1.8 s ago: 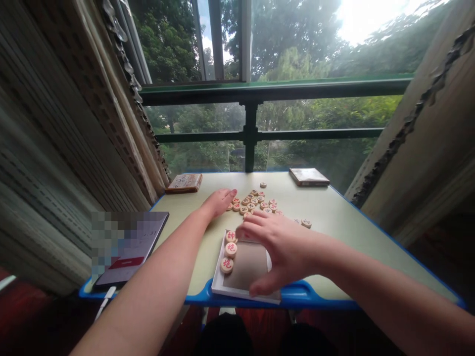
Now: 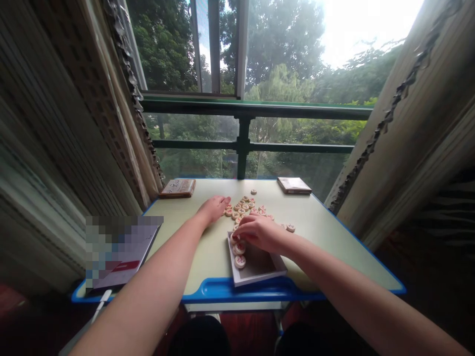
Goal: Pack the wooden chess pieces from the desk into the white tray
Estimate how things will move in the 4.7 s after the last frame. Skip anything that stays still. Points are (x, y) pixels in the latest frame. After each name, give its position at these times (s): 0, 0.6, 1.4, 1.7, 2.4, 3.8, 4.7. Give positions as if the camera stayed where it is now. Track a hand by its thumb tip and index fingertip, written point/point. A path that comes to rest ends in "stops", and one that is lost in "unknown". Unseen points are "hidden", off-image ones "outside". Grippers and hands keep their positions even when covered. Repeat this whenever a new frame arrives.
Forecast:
left hand: (231, 197)/(228, 206) (231, 197)/(227, 207) (239, 214)/(239, 215) (242, 221)/(241, 221) (243, 221)/(244, 219) (226, 191)/(229, 195) (233, 211)/(227, 211)
right hand: (245, 234)/(234, 237) (244, 249)/(239, 252) (280, 208)/(272, 208) (272, 213)/(266, 213) (265, 211)/(261, 212) (269, 210)/(262, 210) (280, 218)/(276, 220)

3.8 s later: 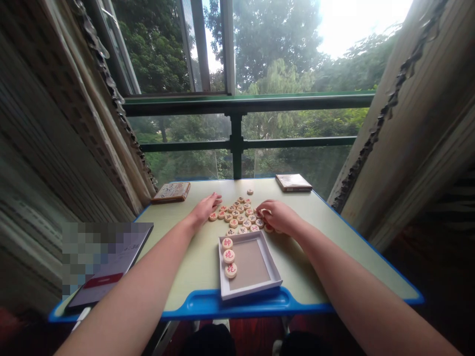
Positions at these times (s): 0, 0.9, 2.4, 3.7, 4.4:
round wooden chess piece with red character: hidden hidden (241, 221) (231, 266) (231, 267)
left hand: (217, 192)/(222, 196) (225, 214)/(220, 214) (235, 207)/(234, 210) (230, 201)/(227, 207) (223, 210)/(227, 204)
right hand: (265, 210)/(257, 211) (276, 218)/(272, 220) (243, 231)/(240, 225) (234, 276)/(230, 271) (257, 211)/(253, 212)

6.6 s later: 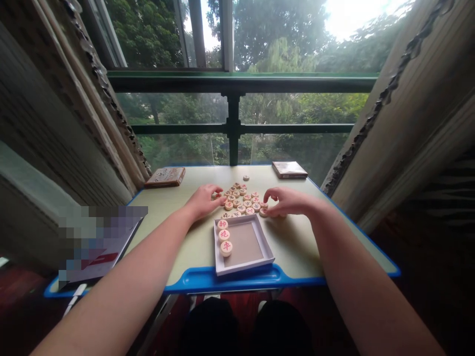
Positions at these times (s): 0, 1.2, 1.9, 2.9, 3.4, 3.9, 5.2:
round wooden chess piece with red character: hidden hidden hidden (243, 220) (244, 240) (236, 256) (230, 262)
left hand: (227, 198)/(223, 194) (205, 199)/(215, 186) (219, 197)/(222, 189) (214, 189)/(217, 189) (214, 192)/(218, 192) stops
right hand: (266, 214)/(264, 204) (258, 197)/(252, 198) (253, 191)/(252, 193) (245, 218)/(243, 214) (248, 240)/(246, 236) (246, 256)/(240, 252) (237, 256)/(239, 250)

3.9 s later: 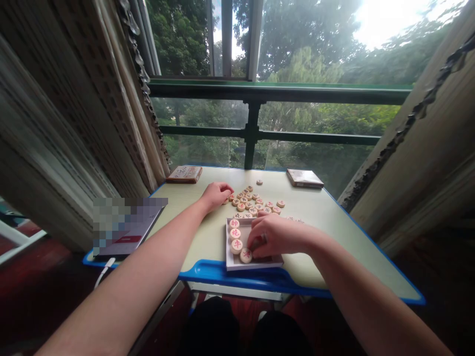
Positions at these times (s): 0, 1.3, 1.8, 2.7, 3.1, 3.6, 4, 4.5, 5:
right hand: (255, 255)/(249, 251) (246, 255)/(249, 249) (271, 202)/(270, 203) (282, 217)/(275, 214) (283, 219)/(273, 212) (279, 219)/(275, 212) (277, 219)/(277, 217) (271, 211)/(267, 210) (274, 208)/(271, 208)

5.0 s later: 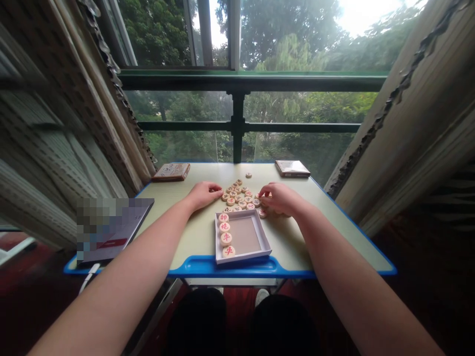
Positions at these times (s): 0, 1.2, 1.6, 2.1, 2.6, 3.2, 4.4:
left hand: (223, 194)/(222, 192) (211, 191)/(221, 187) (221, 193)/(223, 187) (219, 191)/(223, 189) (213, 197)/(223, 189) (216, 198)/(225, 190) (233, 204)/(233, 199)
right hand: (262, 200)/(259, 199) (266, 198)/(262, 197) (267, 196)/(261, 197) (270, 195)/(263, 191) stops

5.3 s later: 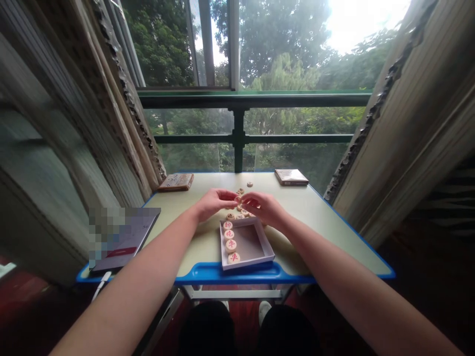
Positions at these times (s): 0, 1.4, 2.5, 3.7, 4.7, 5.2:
round wooden chess piece with red character: (238, 201) (242, 211) (235, 217) (226, 247) stops
left hand: (240, 205)/(241, 198) (225, 219)/(223, 220) (223, 219)/(220, 219) (222, 218)/(217, 218) (223, 218)/(219, 218) (224, 219)/(221, 220)
right hand: (243, 206)/(240, 203) (243, 213)/(243, 208) (239, 220)/(239, 215) (231, 250)/(228, 245) (233, 249)/(233, 245) (272, 203)/(270, 204)

